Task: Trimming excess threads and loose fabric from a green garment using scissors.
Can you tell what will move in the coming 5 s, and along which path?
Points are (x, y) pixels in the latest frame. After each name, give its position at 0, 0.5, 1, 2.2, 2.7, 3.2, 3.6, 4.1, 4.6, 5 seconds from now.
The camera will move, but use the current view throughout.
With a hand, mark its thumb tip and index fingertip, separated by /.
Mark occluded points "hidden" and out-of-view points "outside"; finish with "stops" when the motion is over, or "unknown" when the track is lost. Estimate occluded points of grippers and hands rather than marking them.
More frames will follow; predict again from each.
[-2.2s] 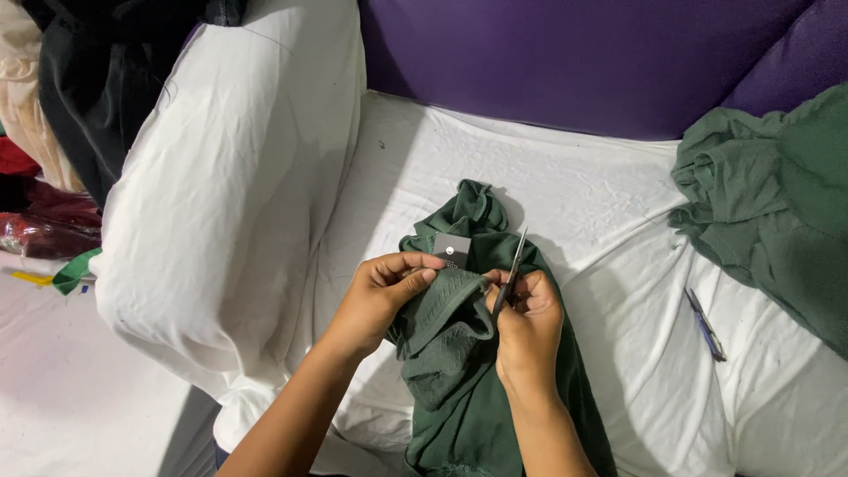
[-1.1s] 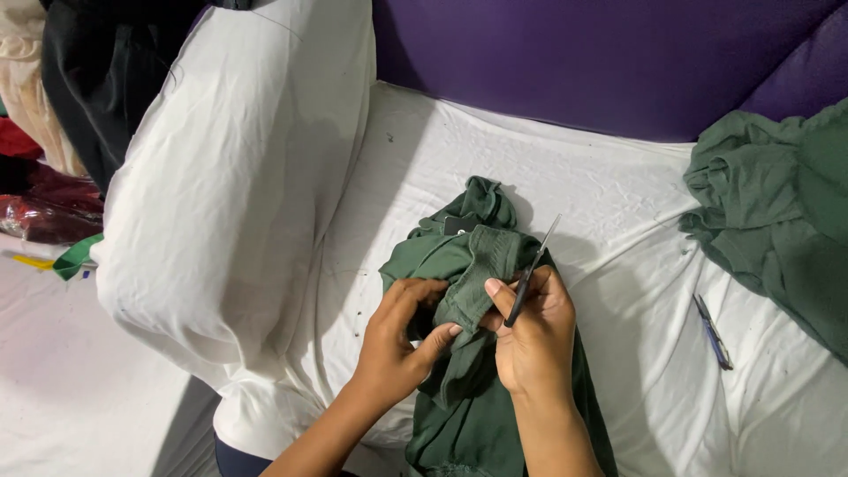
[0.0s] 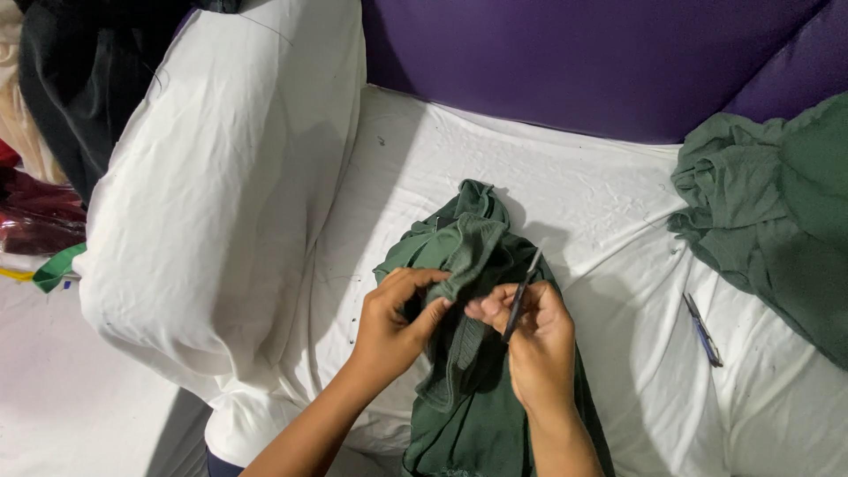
dark green garment with tag: (470, 347) (450, 343) (448, 342) (458, 348) (457, 344) (455, 344) (464, 342) (471, 336) (454, 340) (462, 331)
black-handled scissors: (521, 294) (471, 307) (466, 301) (493, 295) (510, 298) (505, 292) (515, 279) (531, 272) (473, 297) (492, 284)
left hand: (452, 298)/(450, 280) (439, 274)/(438, 267) (432, 273)/(428, 269) (428, 268)/(430, 283) (422, 267)/(427, 272) (417, 264)/(423, 278) (445, 307)/(443, 294) (451, 294)/(454, 279) (446, 258)/(436, 273) (424, 257)/(428, 264)
right hand: (487, 302)/(503, 301) (457, 331)/(504, 320) (462, 315)/(503, 317) (467, 313)/(490, 304) (478, 306)/(502, 300) (475, 302)/(492, 284) (481, 287)/(512, 278) (492, 286)/(520, 271) (458, 315)/(491, 294) (468, 302)/(496, 285)

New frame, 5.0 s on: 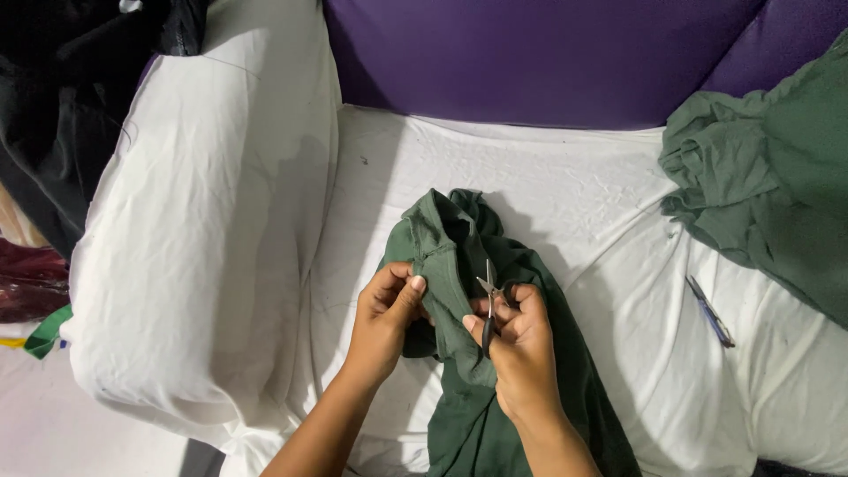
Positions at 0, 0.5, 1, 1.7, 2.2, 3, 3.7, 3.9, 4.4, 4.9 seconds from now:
dark green garment with tag: (466, 351) (450, 350) (462, 351) (459, 352) (453, 353) (445, 334) (447, 353) (452, 342) (440, 345) (449, 342)
black-handled scissors: (492, 297) (469, 334) (511, 322) (508, 330) (480, 324) (482, 326) (467, 303) (510, 294) (476, 317) (490, 312)
left hand: (419, 279)/(423, 285) (429, 303)/(424, 285) (430, 304)/(420, 289) (420, 300)/(406, 283) (412, 296)/(403, 281) (407, 299)/(387, 266) (436, 321)/(423, 328) (400, 295)/(390, 313) (398, 301)/(400, 326) (401, 314)/(403, 322)
right hand: (469, 319)/(495, 297) (470, 321)/(494, 318) (483, 311)/(520, 310) (485, 316)/(521, 323) (455, 322)/(488, 310) (446, 352)/(484, 317) (449, 312)/(470, 296) (472, 292)/(504, 288) (445, 317)/(477, 307) (456, 306)/(492, 299)

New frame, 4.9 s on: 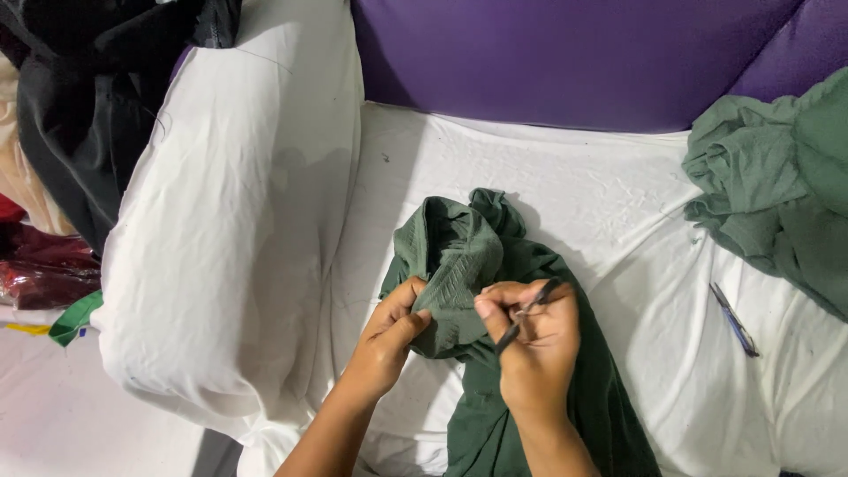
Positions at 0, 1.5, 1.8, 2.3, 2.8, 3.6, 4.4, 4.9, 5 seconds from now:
dark green garment with tag: (477, 342) (494, 333) (479, 338) (480, 343) (472, 299) (479, 335) (467, 338) (495, 334) (497, 332)
black-handled scissors: (522, 313) (607, 317) (528, 322) (529, 315) (478, 355) (525, 343) (513, 326) (583, 314) (577, 297)
left hand: (428, 312)/(430, 319) (401, 298)/(423, 251) (404, 298)/(426, 253) (406, 304)/(431, 264) (409, 301)/(435, 267) (412, 303)/(439, 261) (404, 299)/(427, 263) (392, 297)/(415, 264) (390, 295)/(412, 266)
right hand: (487, 305)/(524, 299) (585, 297)/(621, 316) (497, 310)/(529, 308) (498, 302)/(519, 305) (451, 333)/(483, 338) (502, 310)/(537, 327) (473, 324)/(515, 316) (560, 309)/(594, 313) (560, 314)/(587, 297)

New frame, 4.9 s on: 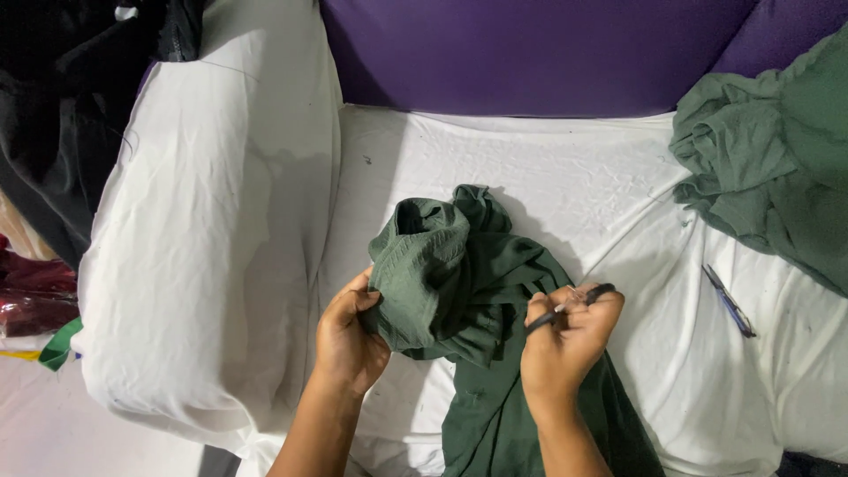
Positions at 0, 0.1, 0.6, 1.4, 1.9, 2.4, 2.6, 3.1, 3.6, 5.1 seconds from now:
dark green garment with tag: (480, 331) (481, 330) (466, 338) (443, 336) (455, 336) stops
black-handled scissors: (564, 306) (559, 290) (461, 253) (447, 301) (485, 288) (479, 292) (468, 298) (467, 298) (471, 298) (470, 304)
left hand: (373, 301)/(396, 266) (372, 299)/(392, 268) (406, 304)/(417, 276) (416, 312)/(416, 325) (411, 297)/(423, 283) (413, 297)/(401, 327) (413, 297)/(411, 323) (412, 298)/(412, 320) (412, 298)/(408, 322) (413, 300)/(415, 321)
right hand: (542, 302)/(575, 305) (543, 308)/(567, 289) (440, 266)/(472, 254) (466, 293)/(459, 284) (466, 314)/(509, 273) (473, 326)/(512, 297) (483, 330)/(506, 301) (493, 323)/(510, 299) (498, 319)/(512, 302) (490, 323)/(512, 315)

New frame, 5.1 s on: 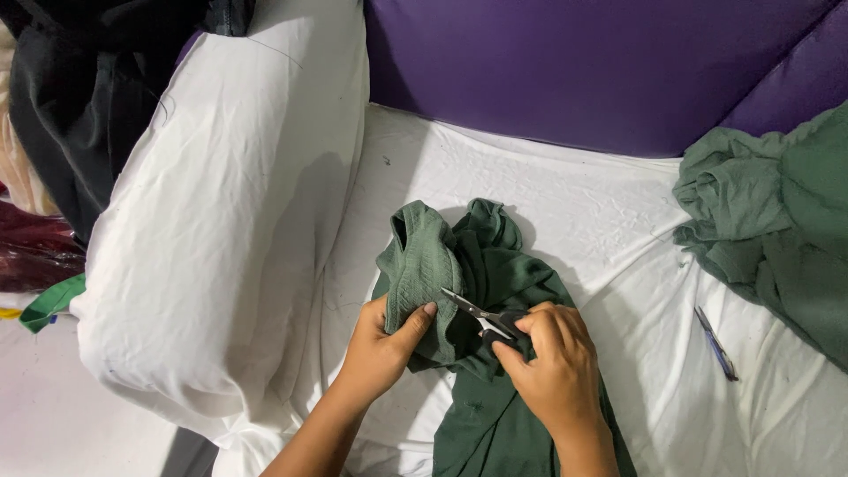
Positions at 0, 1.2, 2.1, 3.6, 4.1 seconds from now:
dark green garment with tag: (474, 352) (465, 354) (468, 356) (447, 352) (484, 346)
black-handled scissors: (482, 317) (486, 316) (481, 324) (462, 317) (536, 300)
left hand: (432, 306)/(430, 327) (441, 303)/(442, 315) (441, 305)/(442, 316) (448, 316)/(442, 327) (440, 305)/(426, 323)
right hand: (499, 338)/(525, 333) (487, 346)/(527, 330) (498, 348)/(524, 337) (466, 314)/(477, 303) (504, 300)/(537, 298)

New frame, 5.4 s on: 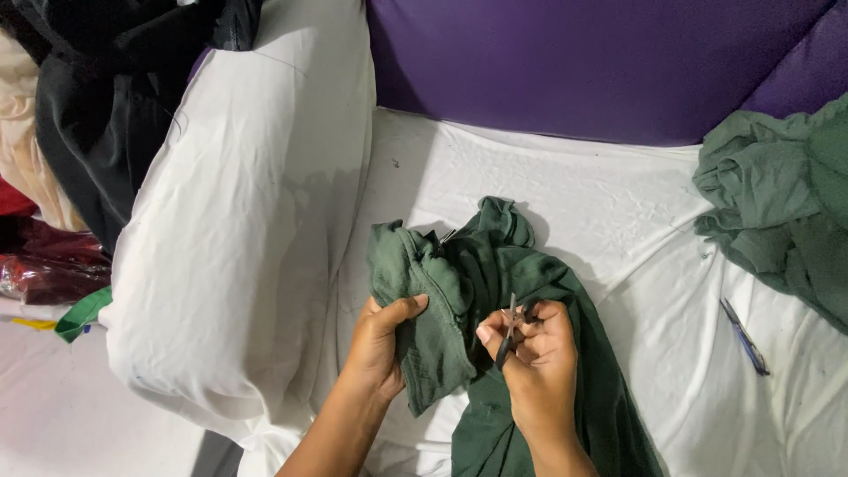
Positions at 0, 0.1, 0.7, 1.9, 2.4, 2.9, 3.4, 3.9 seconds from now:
dark green garment with tag: (474, 360) (474, 362) (458, 349) (474, 350) (480, 347) (460, 353) (476, 344) (488, 339)
black-handled scissors: (511, 323) (504, 329) (489, 319) (509, 298) (535, 293) (478, 327) (492, 272) (549, 264)
left hand: (425, 302)/(426, 284) (427, 303)/(427, 282) (410, 277)/(415, 271) (435, 296)/(431, 280) (437, 296)/(433, 282) (396, 277)/(409, 268) (413, 287)/(419, 266) (414, 289)/(417, 269)
right hand: (484, 333)/(521, 321) (477, 334)/(512, 321) (467, 339)/(502, 335) (480, 293)/(521, 283) (500, 288)/(535, 286) (468, 340)/(497, 314) (466, 286)/(504, 261) (517, 263)/(547, 259)

